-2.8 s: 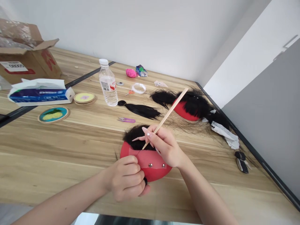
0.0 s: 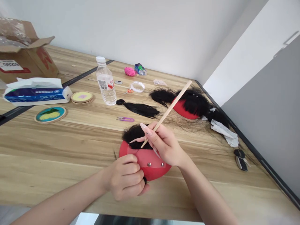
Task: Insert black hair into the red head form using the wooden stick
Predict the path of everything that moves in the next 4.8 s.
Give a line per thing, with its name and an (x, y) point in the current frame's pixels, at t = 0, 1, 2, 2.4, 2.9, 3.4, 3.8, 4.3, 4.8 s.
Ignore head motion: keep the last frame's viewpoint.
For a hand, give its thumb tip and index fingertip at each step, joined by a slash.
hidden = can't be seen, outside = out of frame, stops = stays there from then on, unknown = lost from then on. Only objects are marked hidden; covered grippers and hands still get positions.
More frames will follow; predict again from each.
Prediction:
long wooden stick: (166, 114) (163, 114) (200, 100) (163, 115) (162, 115) (161, 116) (161, 115) (160, 115) (167, 113)
right hand: (144, 131)/(145, 140) (141, 132)/(143, 140) (167, 111)/(167, 122) (141, 133)/(142, 142) (139, 134)/(141, 143) (138, 134)/(139, 144) (138, 133)/(141, 143) (138, 134)/(138, 142) (144, 125)/(145, 132)

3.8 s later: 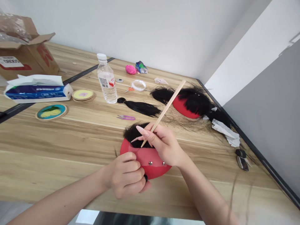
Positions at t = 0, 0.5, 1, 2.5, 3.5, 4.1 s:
long wooden stick: (164, 113) (162, 113) (170, 112) (164, 113) (167, 111) (180, 108)
right hand: (140, 132)/(142, 141) (140, 132)/(140, 141) (146, 123)/(146, 131) (141, 133)/(140, 142) (144, 127)/(142, 136) (156, 114)/(158, 120)

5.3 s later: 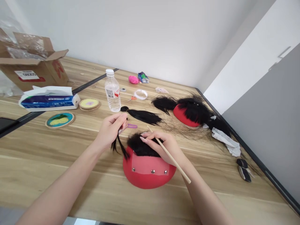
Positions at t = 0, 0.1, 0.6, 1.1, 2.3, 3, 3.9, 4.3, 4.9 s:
long wooden stick: (169, 154) (171, 150) (175, 140) (162, 155) (162, 167) (180, 144) (167, 145) (180, 151) (159, 153)
left hand: (127, 116)/(122, 128) (127, 115)/(123, 126) (125, 117)/(122, 125) (122, 115)/(121, 124) (144, 138)/(145, 148) (125, 116)/(123, 125) (144, 160)/(144, 168) (141, 144)/(137, 158) (127, 136)/(126, 151)
right hand: (144, 140)/(144, 143) (147, 137)/(148, 140) (167, 131)/(165, 135) (137, 153)/(140, 140) (150, 140)/(139, 138) (159, 134)/(160, 126) (151, 130)/(151, 136) (155, 140)/(153, 131) (142, 142)/(143, 135)

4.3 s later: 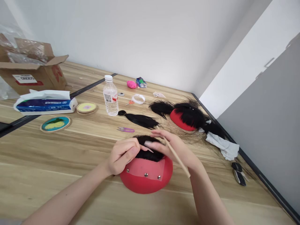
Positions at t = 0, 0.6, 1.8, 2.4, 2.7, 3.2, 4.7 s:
long wooden stick: (175, 154) (155, 157) (170, 127) (157, 127) (155, 126) (152, 126) (163, 131)
left hand: (137, 148)/(133, 162) (123, 140)/(122, 155) (133, 145)/(128, 158) (131, 140)/(128, 152) (131, 140)/(128, 152) (130, 140)/(129, 151) (130, 142)/(131, 152)
right hand: (151, 144)/(149, 135) (139, 146)/(140, 139) (149, 139)/(149, 146) (138, 147)/(140, 155) (137, 148)/(138, 155) (135, 149)/(137, 155) (146, 139)/(143, 156)

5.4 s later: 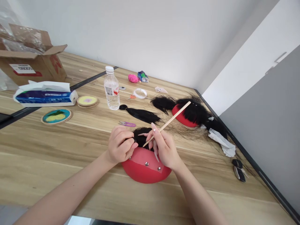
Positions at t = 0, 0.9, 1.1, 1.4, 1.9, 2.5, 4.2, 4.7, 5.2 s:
small lock of black hair: hidden hidden hidden hidden hidden (140, 158) hidden (146, 165) (145, 167)
left hand: (135, 146)/(134, 147) (143, 151)/(135, 156) (143, 150)/(135, 156) (143, 150)/(135, 157) (143, 150)/(134, 157) (140, 158)/(138, 168) unknown
right hand: (154, 127)/(148, 142) (159, 126)/(150, 143) (159, 126)/(150, 142) (159, 125)/(149, 142) (160, 124)/(151, 142) (154, 127)/(149, 143) (151, 127)/(149, 143) (151, 126)/(150, 143) (154, 126)/(149, 141)

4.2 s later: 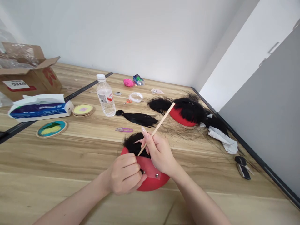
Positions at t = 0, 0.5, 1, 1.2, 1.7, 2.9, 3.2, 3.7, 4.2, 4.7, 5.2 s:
long wooden stick: (157, 129) (156, 129) (158, 129) (161, 131) (167, 138) (167, 139) (167, 139) (165, 138) (165, 137) (165, 137) (164, 134)
small lock of black hair: hidden (142, 173) (141, 175) (140, 181) (141, 184) (142, 182) (142, 181) (143, 182) (143, 182) (143, 182) (141, 179)
right hand: (144, 133)/(143, 150) (143, 132)/(144, 149) (147, 131)/(144, 148) (149, 130)/(145, 149) (148, 132)/(146, 154) (149, 132)/(146, 156) (148, 132)/(146, 157) (145, 132)/(146, 154) (143, 133)/(147, 152) (144, 131)/(148, 152) (151, 126)/(149, 148)

